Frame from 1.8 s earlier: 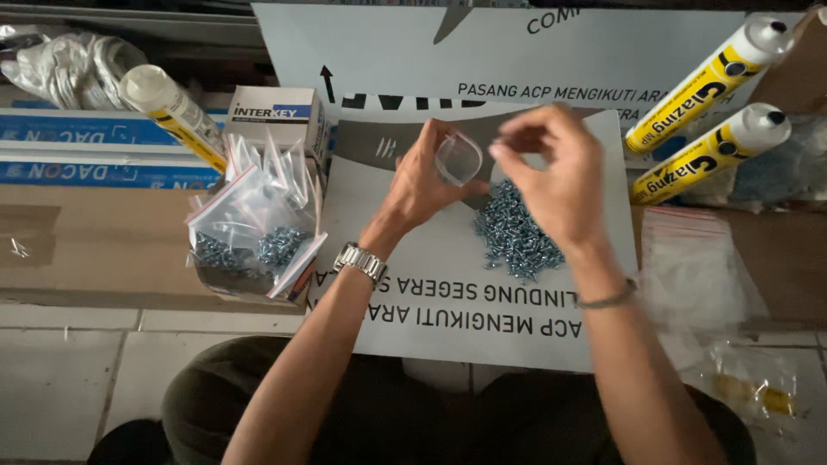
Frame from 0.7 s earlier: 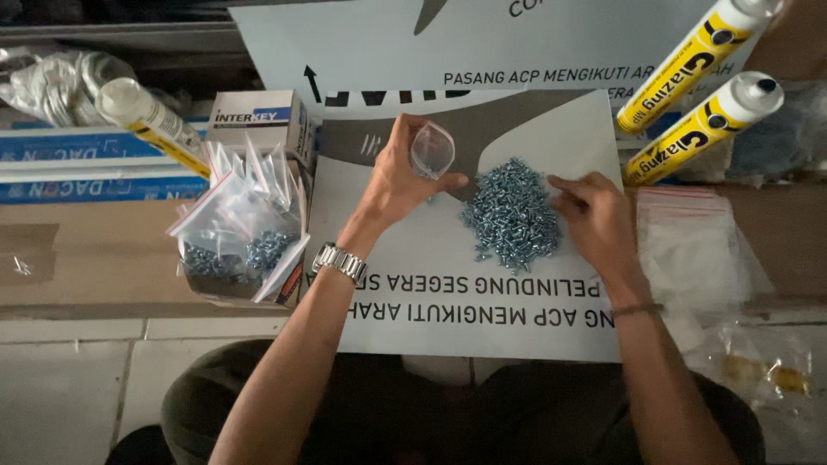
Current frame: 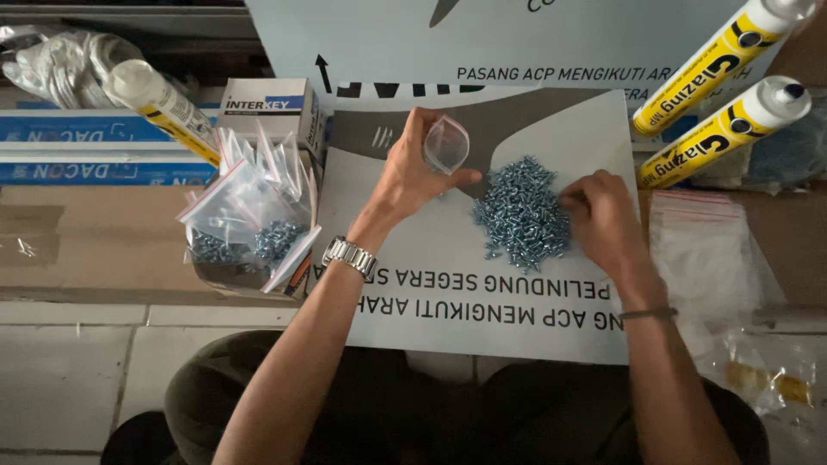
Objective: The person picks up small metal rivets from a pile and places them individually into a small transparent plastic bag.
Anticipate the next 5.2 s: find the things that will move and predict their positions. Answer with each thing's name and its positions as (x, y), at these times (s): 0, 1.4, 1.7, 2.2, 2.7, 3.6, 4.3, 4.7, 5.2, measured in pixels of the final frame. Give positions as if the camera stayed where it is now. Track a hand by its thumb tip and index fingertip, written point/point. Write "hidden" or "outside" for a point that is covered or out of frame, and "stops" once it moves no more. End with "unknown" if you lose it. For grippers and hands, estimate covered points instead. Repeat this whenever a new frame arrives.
right hand: (566, 196)/(563, 193) (573, 185)/(566, 176) (552, 183)/(553, 178) (522, 129)/(529, 122) (562, 170)/(546, 153) (556, 173)/(564, 168) (471, 134)/(474, 123) (566, 176)/(567, 172) (551, 163)/(560, 154)

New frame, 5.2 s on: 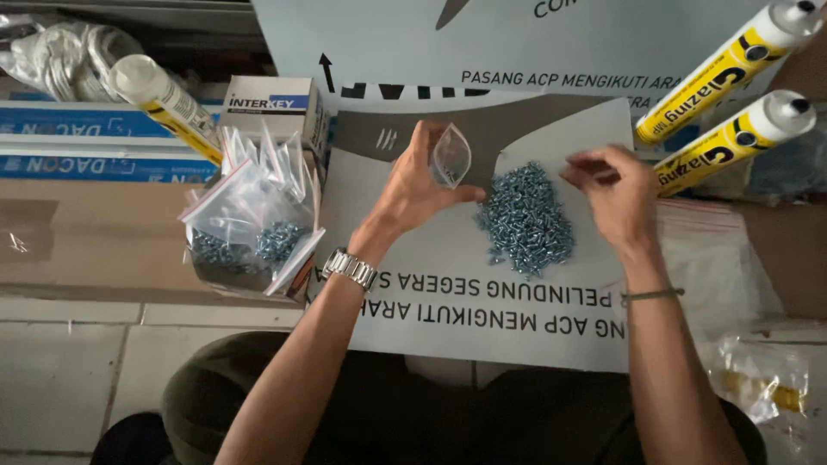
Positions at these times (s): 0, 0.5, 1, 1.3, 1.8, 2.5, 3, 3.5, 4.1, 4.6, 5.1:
right hand: (557, 169)/(566, 160) (540, 136)/(535, 131) (517, 175)/(519, 170) (519, 178)/(516, 168) (579, 195)/(575, 182) (576, 195)/(579, 191) (466, 147)/(472, 133) (567, 186)/(548, 171) (574, 181)/(567, 174) (585, 200)/(585, 195) (527, 155)/(530, 146)

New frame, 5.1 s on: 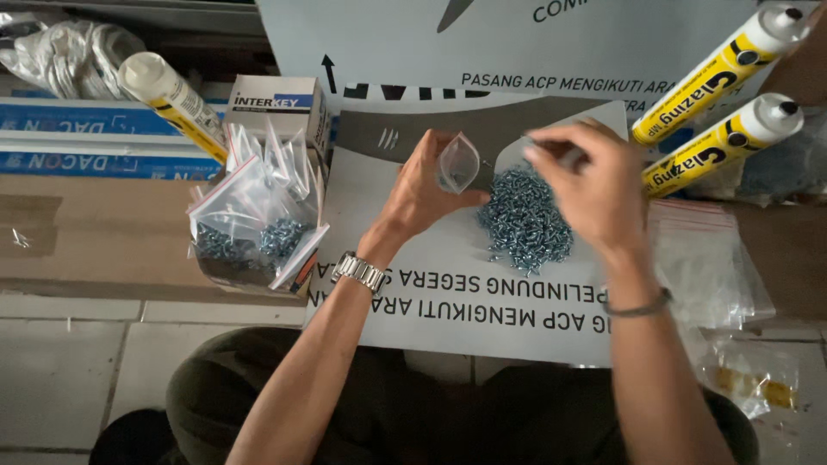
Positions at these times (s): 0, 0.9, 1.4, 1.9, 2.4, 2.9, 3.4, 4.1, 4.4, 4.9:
right hand: (527, 153)/(530, 144) (576, 198)/(579, 190) (566, 190)/(570, 178) (562, 189)/(562, 187) (536, 157)/(542, 151) (589, 207)/(573, 187) (572, 223)/(566, 218) (583, 222)/(582, 200) (591, 212)/(597, 184) (529, 159)/(528, 138)

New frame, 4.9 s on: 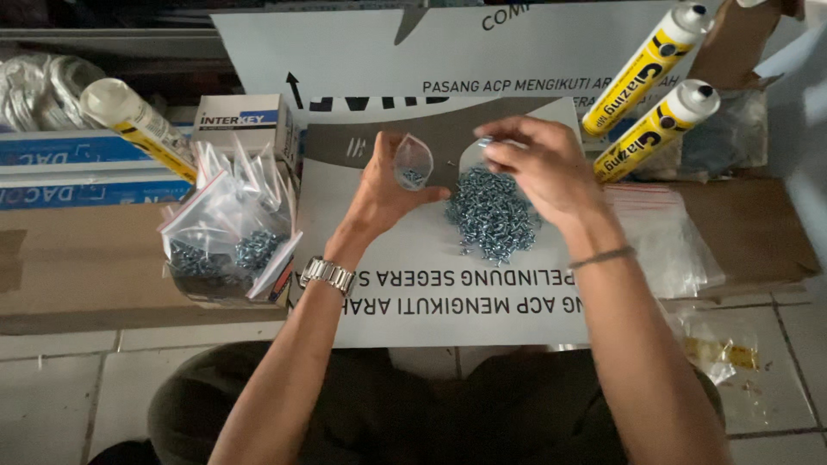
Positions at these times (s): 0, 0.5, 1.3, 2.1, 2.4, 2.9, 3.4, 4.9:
right hand: (485, 154)/(482, 134) (422, 151)/(416, 135) (534, 220)/(533, 213) (439, 146)/(426, 142) (547, 230)/(543, 215) (539, 225)/(535, 218) (542, 226)/(544, 220) (546, 223)/(539, 209)

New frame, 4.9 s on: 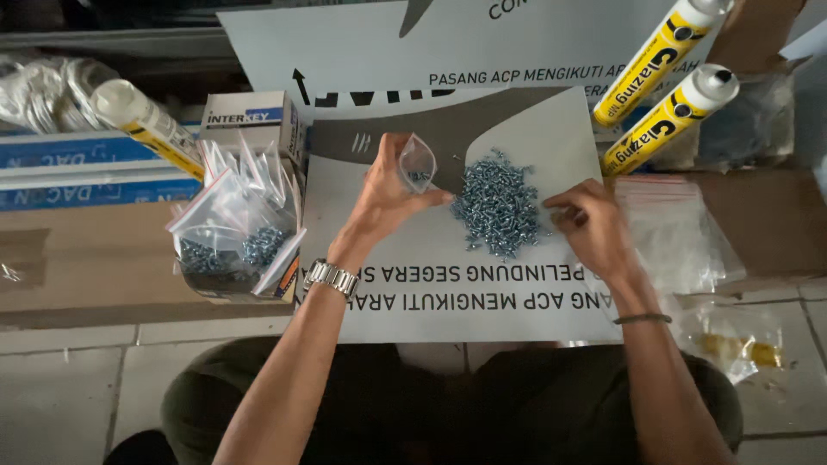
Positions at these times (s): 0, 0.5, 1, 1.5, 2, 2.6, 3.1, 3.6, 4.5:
small clear zip bag with rivets: (416, 164) (418, 165) (419, 164) (426, 159) (421, 180) (424, 182) (425, 179) (384, 151) hidden
left hand: (449, 206)/(415, 146) (450, 199)/(417, 143) (453, 202)/(413, 141) (452, 200)/(416, 135) (410, 157)/(410, 156) (407, 159)/(407, 160) (424, 161)/(413, 158) (359, 129)/(356, 134) (305, 178)/(294, 153)
right hand: (554, 218)/(547, 204) (543, 170)/(537, 155) (481, 139)/(483, 134) (439, 174)/(444, 175) (438, 158)/(432, 151) (427, 158)/(435, 157) (444, 156)/(452, 163) (509, 143)/(523, 117) (581, 187)/(569, 170)

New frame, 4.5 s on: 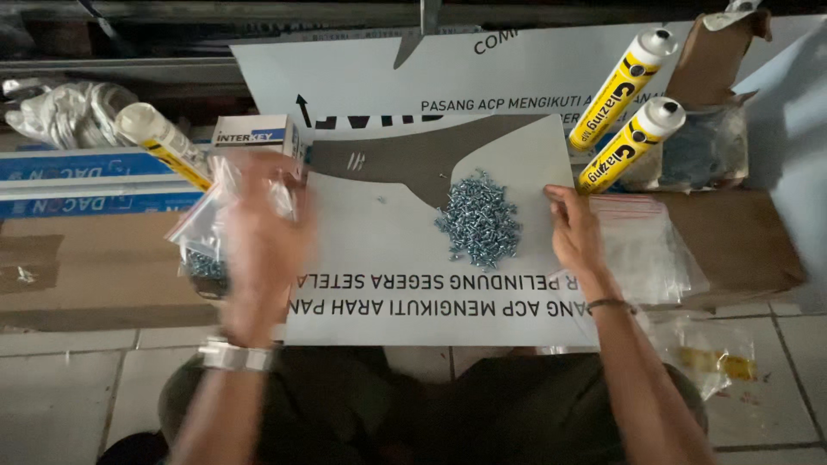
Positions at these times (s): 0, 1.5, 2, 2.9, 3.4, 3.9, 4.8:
small empty clear zip bag: hidden (495, 189) (487, 200) (524, 146) (473, 155) (398, 147) (402, 168)
left hand: (301, 189)/(292, 167) (507, 188)/(502, 199) (476, 196)/(483, 210) (510, 175)/(490, 118) (479, 183)/(474, 130) (407, 169)/(395, 103) (412, 191)/(394, 131)
right hand: (556, 202)/(545, 187) (510, 206)/(518, 199) (517, 198)/(516, 182) (507, 174)/(523, 150) (483, 150)/(477, 134) (507, 198)/(493, 183) (503, 194)/(496, 186)

